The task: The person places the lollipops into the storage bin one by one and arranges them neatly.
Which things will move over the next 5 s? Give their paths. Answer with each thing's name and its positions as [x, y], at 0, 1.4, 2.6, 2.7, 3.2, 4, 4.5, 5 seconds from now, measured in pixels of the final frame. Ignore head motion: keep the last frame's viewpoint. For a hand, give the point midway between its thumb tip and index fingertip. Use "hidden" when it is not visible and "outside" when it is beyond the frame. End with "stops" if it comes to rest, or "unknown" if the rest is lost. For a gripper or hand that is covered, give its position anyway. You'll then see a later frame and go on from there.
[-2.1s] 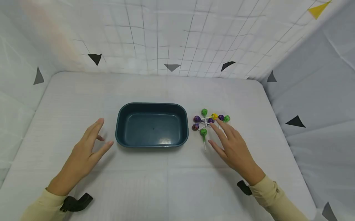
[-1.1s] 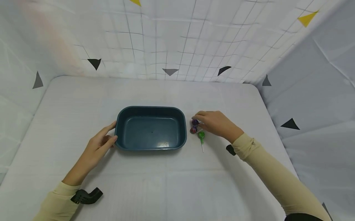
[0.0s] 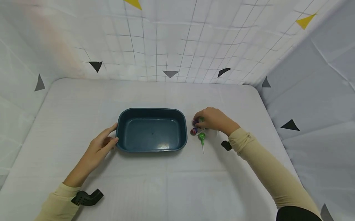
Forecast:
purple lollipop: [195, 123] [193, 122] [180, 119] [178, 119] [171, 119] [159, 119] [152, 119] [144, 120]
right hand: [198, 124] [196, 121] [183, 120] [182, 120] [174, 119] [163, 120] [156, 120] [148, 121]

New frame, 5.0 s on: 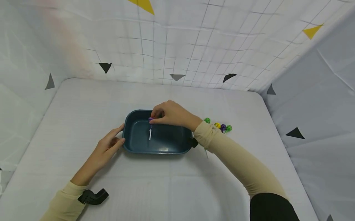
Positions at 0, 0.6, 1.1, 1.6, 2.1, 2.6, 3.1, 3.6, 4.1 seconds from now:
purple lollipop: [151, 121] [141, 123] [137, 125] [135, 126] [133, 127] stops
right hand: [154, 122] [146, 124] [141, 125] [138, 126] [136, 127] stops

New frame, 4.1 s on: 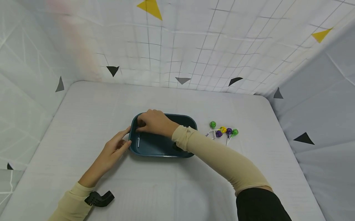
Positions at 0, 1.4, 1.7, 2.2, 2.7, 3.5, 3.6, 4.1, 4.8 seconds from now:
right hand: [141, 130] [158, 122] [166, 121] [175, 118] [185, 117] [212, 118] [215, 119] [224, 123] [232, 128]

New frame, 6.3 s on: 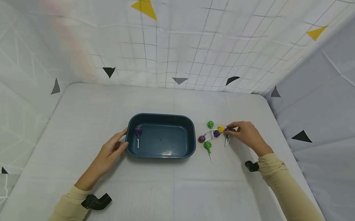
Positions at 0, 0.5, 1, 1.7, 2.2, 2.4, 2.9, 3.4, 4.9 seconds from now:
purple lollipop: [227, 131] [228, 130] [226, 128] [218, 126] [213, 124] [211, 124] [203, 123] [194, 122] [171, 124]
right hand: [230, 131] [231, 130] [229, 127] [221, 125] [216, 124] [213, 124] [205, 123] [196, 123] [173, 124]

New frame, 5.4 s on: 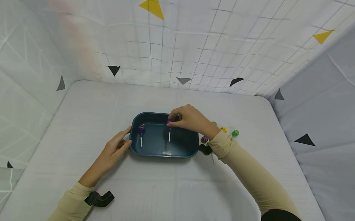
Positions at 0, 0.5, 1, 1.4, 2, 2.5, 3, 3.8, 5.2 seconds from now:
purple lollipop: [170, 124] [165, 123] [160, 123] [155, 125] [151, 127] [148, 129] stops
right hand: [171, 124] [166, 123] [161, 124] [157, 125] [151, 129] stops

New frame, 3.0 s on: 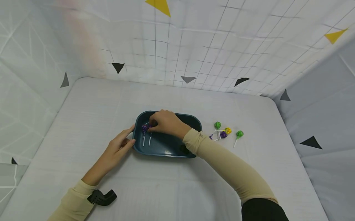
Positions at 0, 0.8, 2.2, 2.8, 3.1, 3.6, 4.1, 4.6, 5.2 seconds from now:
right hand: [153, 129] [153, 130] [155, 129] [166, 122] [175, 119] [189, 117] [204, 118] [217, 124] [227, 132]

